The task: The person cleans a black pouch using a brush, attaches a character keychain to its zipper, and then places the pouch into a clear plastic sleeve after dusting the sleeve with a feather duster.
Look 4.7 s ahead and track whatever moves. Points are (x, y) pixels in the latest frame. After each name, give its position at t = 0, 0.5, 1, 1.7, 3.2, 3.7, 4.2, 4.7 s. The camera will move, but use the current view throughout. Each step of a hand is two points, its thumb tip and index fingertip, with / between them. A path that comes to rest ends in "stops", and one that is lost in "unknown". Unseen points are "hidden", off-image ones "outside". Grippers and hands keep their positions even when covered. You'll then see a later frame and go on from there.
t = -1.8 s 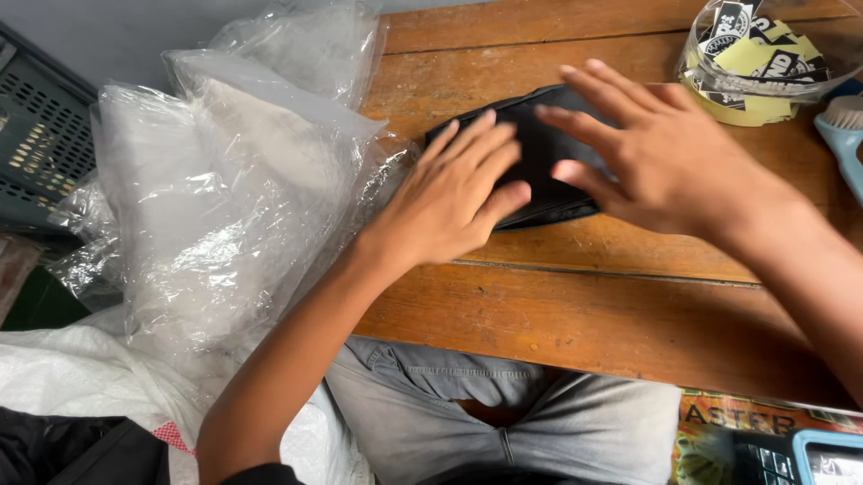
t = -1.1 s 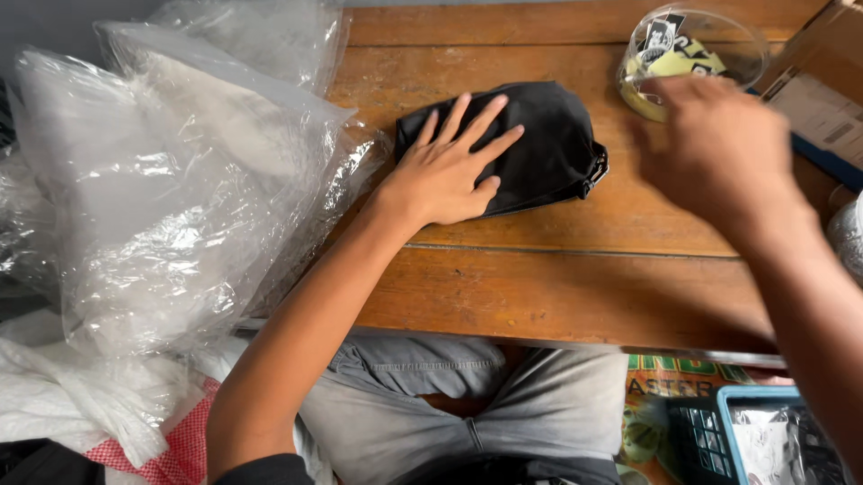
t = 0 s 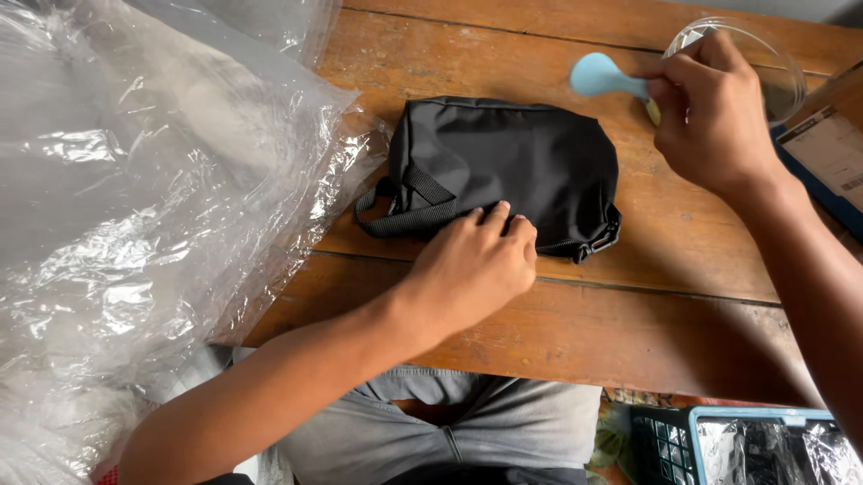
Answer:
black pouch with white printed patch: (502, 172) (502, 180) (500, 185) (509, 187) (520, 184) (518, 184) (516, 187) (516, 193)
light blue brush: (618, 81) (531, 81) (483, 68) (597, 176) (637, 199) (651, 203) (647, 130) (619, 155)
left hand: (516, 240)/(509, 255) (504, 260)/(514, 297) (510, 262)/(518, 295) (537, 273)/(571, 257) (562, 258)/(542, 281) (536, 261)/(528, 294) (542, 274)/(531, 304) (526, 289)/(523, 308)
right hand: (662, 94)/(639, 75) (589, 91)/(549, 79) (540, 82)/(500, 67) (609, 188)/(600, 184) (648, 218)/(632, 203) (669, 215)/(653, 201) (653, 141)/(660, 126) (635, 169)/(636, 152)

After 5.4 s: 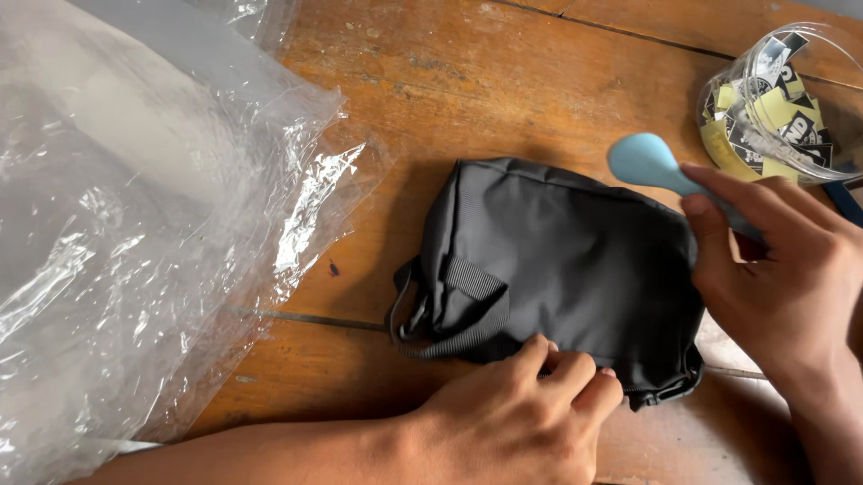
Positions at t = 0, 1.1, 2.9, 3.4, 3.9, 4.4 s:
black pouch with white printed patch: (561, 276) (562, 279) (827, 300) (603, 272) (623, 260) (589, 212)
light blue brush: (678, 182) (639, 240) outside (691, 302) (614, 331) (625, 291)
left hand: (581, 422)/(556, 445) (593, 407)/(569, 426) (826, 85)/(722, 143) (646, 204)/(587, 133) (538, 320)/(492, 226) (529, 297)/(525, 214)
right hand: (700, 198)/(692, 174) (669, 257)/(651, 230) outside (733, 320)/(702, 292) (655, 341)/(630, 319) (660, 316)/(645, 292)

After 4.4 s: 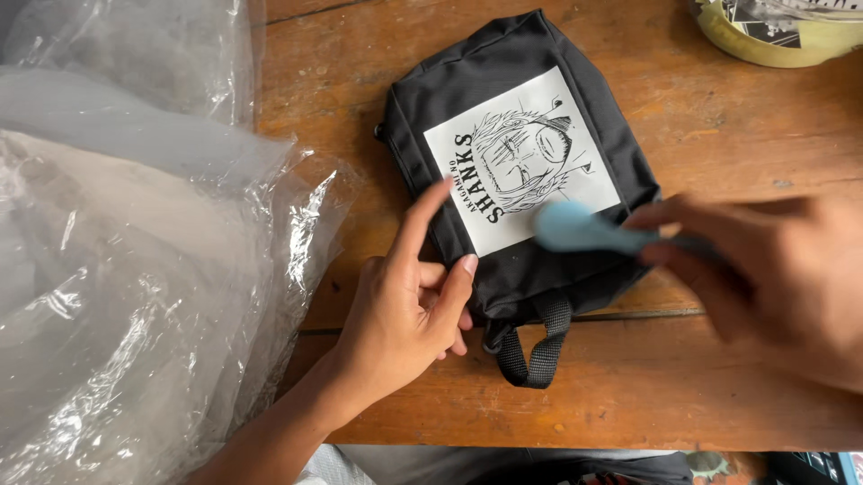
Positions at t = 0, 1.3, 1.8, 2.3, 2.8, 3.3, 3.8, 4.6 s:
black pouch with white printed patch: (519, 172) (578, 258) (594, 271) (599, 279) (584, 265) (530, 211) (514, 180) (452, 105)
light blue brush: (612, 237) (631, 181) (616, 142) (631, 115) (718, 40) (664, 62) (670, 89) (669, 85)
left hand: (476, 272)/(461, 193) (581, 417)/(584, 347) (577, 468)/(608, 357) (577, 461)/(614, 365) (582, 408)/(594, 356) (568, 336)/(558, 319) (554, 320)/(551, 300) (497, 250)/(494, 219)
right hand: (656, 255)/(638, 233) (681, 196)/(651, 175) (665, 184)/(635, 158) (670, 152)/(640, 119) (754, 85)/(738, 45) (731, 101)/(740, 87) (726, 121)/(728, 100) (712, 128)/(728, 111)

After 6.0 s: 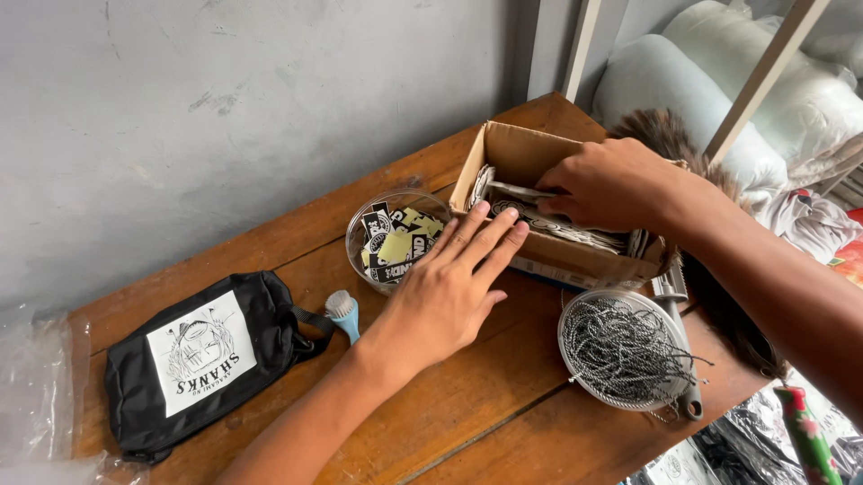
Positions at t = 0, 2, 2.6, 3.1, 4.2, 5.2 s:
skull and crossbones character keychain: hidden (418, 448) (422, 443) (351, 403) (355, 384) (363, 413)
left hand: (502, 300)/(526, 233) (406, 484)/(412, 410) (436, 480)/(424, 391) (337, 414)/(342, 396) (335, 413)/(341, 395) (342, 418)/(344, 415)

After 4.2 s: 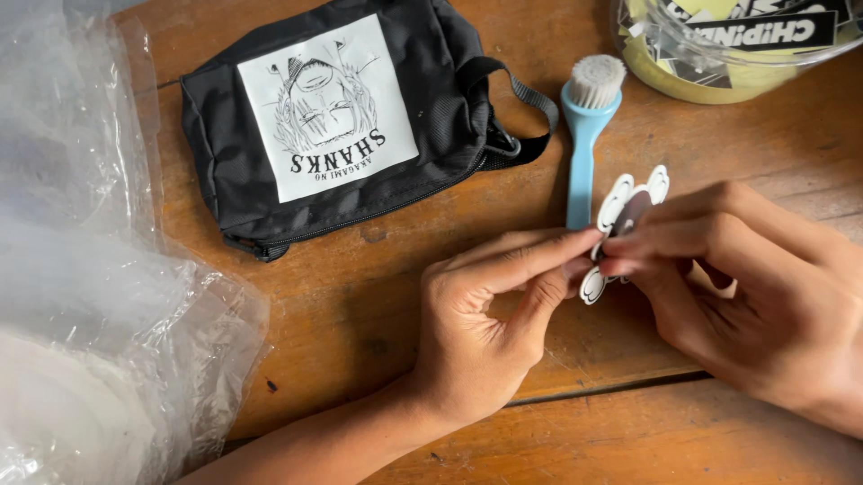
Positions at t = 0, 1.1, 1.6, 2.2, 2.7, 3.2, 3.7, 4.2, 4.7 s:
skull and crossbones character keychain: (622, 229) (620, 280) (606, 293) (625, 258) (608, 270) (612, 262) (616, 270) (617, 284) (613, 302)
small keychain ball chain: hidden hidden hidden hidden (604, 268) (617, 267) (614, 267) (632, 271) hidden
left hand: (571, 268)/(597, 243) (586, 280)/(604, 279) (596, 275)/(614, 250) (593, 278)/(601, 258) (602, 297)/(597, 276) (586, 287)/(587, 275) (599, 295)/(601, 282) (590, 288)/(594, 272) (589, 297)/(595, 293)
right hand: (627, 253)/(617, 259) (639, 301)/(631, 275) unknown

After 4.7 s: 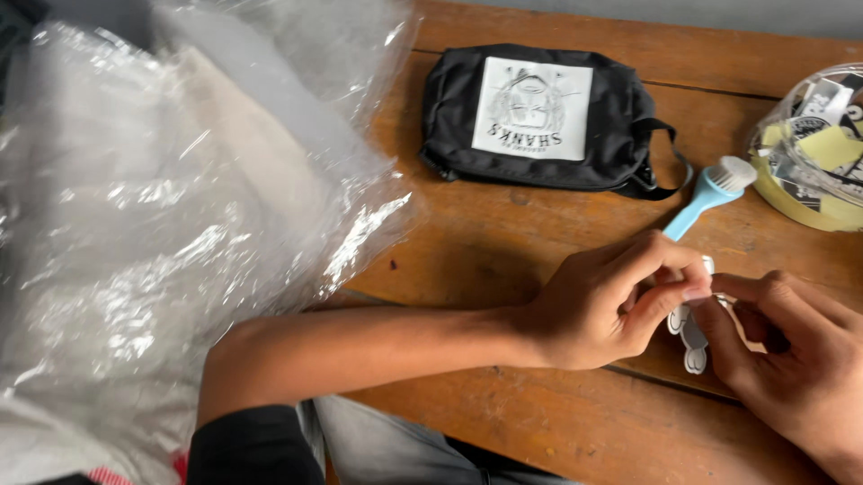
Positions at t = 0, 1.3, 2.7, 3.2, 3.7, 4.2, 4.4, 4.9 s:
skull and crossbones character keychain: (693, 318) (673, 327) (687, 335) (687, 333) (686, 329) (654, 328) (595, 292) (529, 241)
small keychain ball chain: hidden (650, 284) (671, 290) (668, 289) (671, 290) hidden hidden hidden
left hand: (689, 293)/(697, 290) (444, 158)/(436, 129) (464, 150)/(469, 122) (498, 158)/(490, 141) (488, 156)/(478, 159) (472, 154)/(472, 160) (477, 161)/(472, 166) (477, 177)/(485, 174)
right hand: (710, 297)/(706, 291) (653, 298)/(655, 300) (667, 305)/(672, 303) (667, 307)/(675, 310) (670, 312)/(685, 318) (639, 291)/(640, 279) (584, 260)/(573, 253) (511, 199)/(503, 173)

